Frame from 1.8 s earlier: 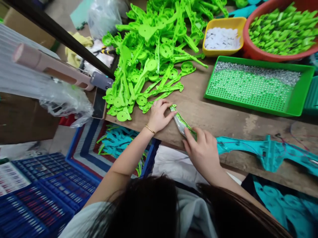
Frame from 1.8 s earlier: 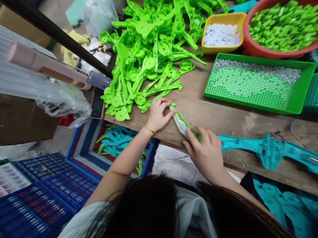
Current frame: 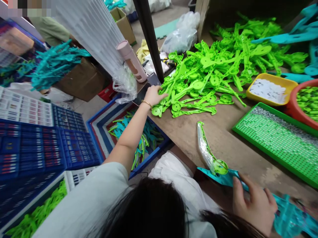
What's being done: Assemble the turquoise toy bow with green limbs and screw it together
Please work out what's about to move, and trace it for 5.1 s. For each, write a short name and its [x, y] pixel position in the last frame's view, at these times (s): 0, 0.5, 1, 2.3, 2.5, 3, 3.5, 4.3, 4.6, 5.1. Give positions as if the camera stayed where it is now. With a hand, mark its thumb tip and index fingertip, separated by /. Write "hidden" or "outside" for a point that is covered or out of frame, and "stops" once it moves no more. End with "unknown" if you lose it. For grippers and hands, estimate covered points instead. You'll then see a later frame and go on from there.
turquoise toy bow body: [288, 217] [288, 217] [288, 217] [288, 217] [288, 217] [288, 217] [288, 217] [290, 213] [299, 217] [299, 208]
green limb base half: [210, 152] [210, 152] [210, 152] [210, 152] [210, 152] [210, 152] [209, 151] [205, 143] [204, 144] [201, 144]
clear plastic blade insert: [204, 149] [204, 149] [204, 149] [204, 149] [204, 149] [204, 149] [205, 149] [201, 144] [199, 142] [197, 145]
green limb cover half: hidden [172, 61] [170, 56] [196, 140] [204, 142] [202, 145] [201, 145] [189, 139] stops
left hand: [164, 92]/[161, 89] [172, 67]/[172, 69] [160, 62]/[160, 65] [200, 110]/[201, 109] [196, 115]/[198, 116] [198, 121]/[196, 123] [200, 125]/[198, 121] [207, 145]/[199, 134] [203, 130]/[197, 127] [196, 126]/[193, 127]
right hand: [233, 180]/[237, 173] [233, 182]/[237, 176] [230, 182]/[233, 174] [201, 170]/[212, 157] [210, 169]/[215, 158] [209, 166]/[212, 156] [207, 168]/[211, 157] [201, 152]/[205, 159] [198, 148]/[201, 151] [201, 152]/[204, 151]

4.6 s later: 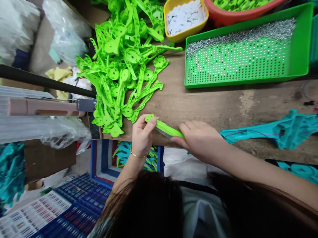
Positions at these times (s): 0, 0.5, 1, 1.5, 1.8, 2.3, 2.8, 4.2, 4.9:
turquoise toy bow body: [292, 129] [287, 119] [313, 115] outside [306, 116] outside [303, 114] [225, 134] [225, 133]
green limb base half: [168, 132] [168, 132] [171, 143] [169, 138] [163, 139] [164, 138] [175, 136] [157, 120] [157, 120]
clear plastic blade insert: [164, 134] [166, 136] hidden hidden hidden hidden [180, 143] [154, 123] [154, 123]
green limb cover half: [167, 128] [168, 128] [171, 144] [167, 139] [162, 140] [164, 138] [175, 133] [157, 118] [157, 118]
thin red and blue LED wire: [314, 100] [314, 100] [314, 100] [314, 100] [314, 100] [314, 100] [314, 100] [314, 100] [287, 119]
left hand: [156, 119]/[154, 118] [148, 121]/[152, 121] [199, 148]/[194, 142] [179, 146]/[176, 138] [182, 146]/[178, 138] [183, 151]/[176, 133] [179, 140]/[172, 131] [151, 125]/[146, 128] [207, 134]/[209, 133]
right hand: [170, 137]/[179, 132] [176, 137]/[182, 129] [202, 143]/[202, 137] [190, 143]/[188, 139] [183, 138]/[184, 141] [184, 139]/[179, 139] [195, 137]/[197, 126] outside outside

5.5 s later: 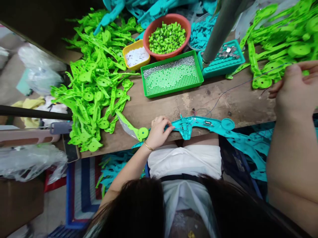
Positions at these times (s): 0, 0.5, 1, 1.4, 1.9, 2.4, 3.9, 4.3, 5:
turquoise toy bow body: [185, 126] [185, 127] [185, 127] [185, 124] [184, 128] [184, 127] [218, 122] stops
green limb base half: [296, 91] [296, 91] [296, 91] [296, 91] [296, 91] [296, 91] [297, 95] outside [292, 68]
thin red and blue LED wire: [224, 95] [216, 101] [208, 107] [201, 112] hidden hidden [227, 139] [226, 139] [241, 141]
left hand: [173, 126]/[171, 127] [166, 132]/[165, 128] [165, 132]/[166, 128] [166, 132]/[166, 128] [167, 132]/[166, 128] [163, 132]/[163, 128] [260, 84]/[265, 82] [262, 94]/[261, 91] [230, 102]/[235, 87]

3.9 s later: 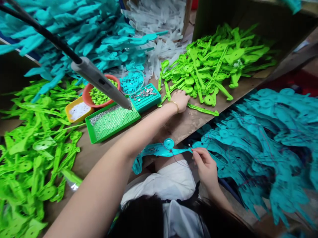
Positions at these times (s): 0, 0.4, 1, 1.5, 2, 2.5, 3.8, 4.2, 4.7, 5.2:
green limb base half: [200, 109] [199, 106] [167, 106] [178, 123] [177, 127] [174, 121] [177, 115] [177, 115] [177, 116] [176, 121]
thin red and blue LED wire: [178, 155] [178, 155] [184, 155] [191, 174] [202, 204] [193, 165] [183, 116] [182, 116] [181, 117] [177, 123]
left hand: [185, 104]/[188, 100] [182, 114]/[183, 110] [164, 127]/[164, 114] [170, 142]/[174, 126] [169, 142]/[173, 131] [183, 131]/[185, 132] [180, 125]/[180, 125] [183, 126]/[183, 127] [181, 127]/[181, 127] [175, 124]/[177, 123]

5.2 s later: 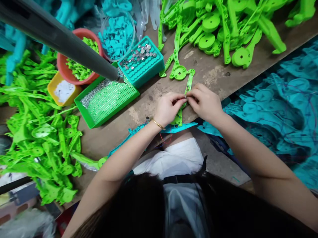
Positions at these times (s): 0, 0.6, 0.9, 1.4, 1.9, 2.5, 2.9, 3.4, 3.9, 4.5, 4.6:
green limb base half: [186, 96] [184, 96] [183, 99] [182, 97] [182, 96] [185, 95] [184, 95] [184, 95] [183, 97] [181, 103] [180, 102]
thin red and blue LED wire: [186, 99] [185, 99] [183, 105] [184, 105] [184, 103] [185, 101] [186, 100] [187, 99] [187, 99] [185, 104] [185, 105]
left hand: [183, 99]/[185, 98] [182, 103]/[184, 103] [181, 108]/[181, 108] [181, 109]/[182, 107] [183, 112]/[182, 111] [183, 112]/[181, 111] [183, 112]/[182, 111] [184, 113]/[183, 112] [184, 112]/[184, 111] [176, 113]/[179, 113] [178, 114]/[180, 113]
right hand: [188, 97]/[184, 98] [188, 103]/[186, 102] [186, 106]/[186, 106] [187, 105]/[187, 105] [189, 113]/[183, 106] [187, 95]/[186, 95] [188, 94]/[188, 90] [191, 101]/[186, 94] [187, 96]/[191, 94] [190, 99]/[189, 95] [190, 101]/[187, 96]

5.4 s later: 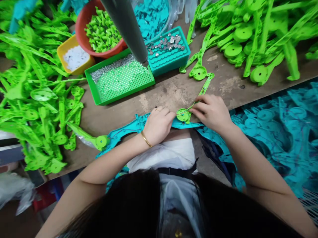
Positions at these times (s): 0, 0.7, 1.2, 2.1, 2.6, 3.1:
green limb base half: [197, 99] [198, 100] [197, 101] [194, 106] stops
thin red and blue LED wire: [185, 112] [182, 113] [170, 114] [183, 117] stops
left hand: [173, 117]/[174, 117] [158, 116]/[166, 116] [162, 114]/[167, 117] [165, 131]/[167, 119] [168, 129]/[167, 120] [167, 128]/[166, 119]
right hand: [191, 110]/[194, 109] [190, 110]/[189, 109] [171, 118]/[170, 118] [191, 42]/[189, 45] unknown

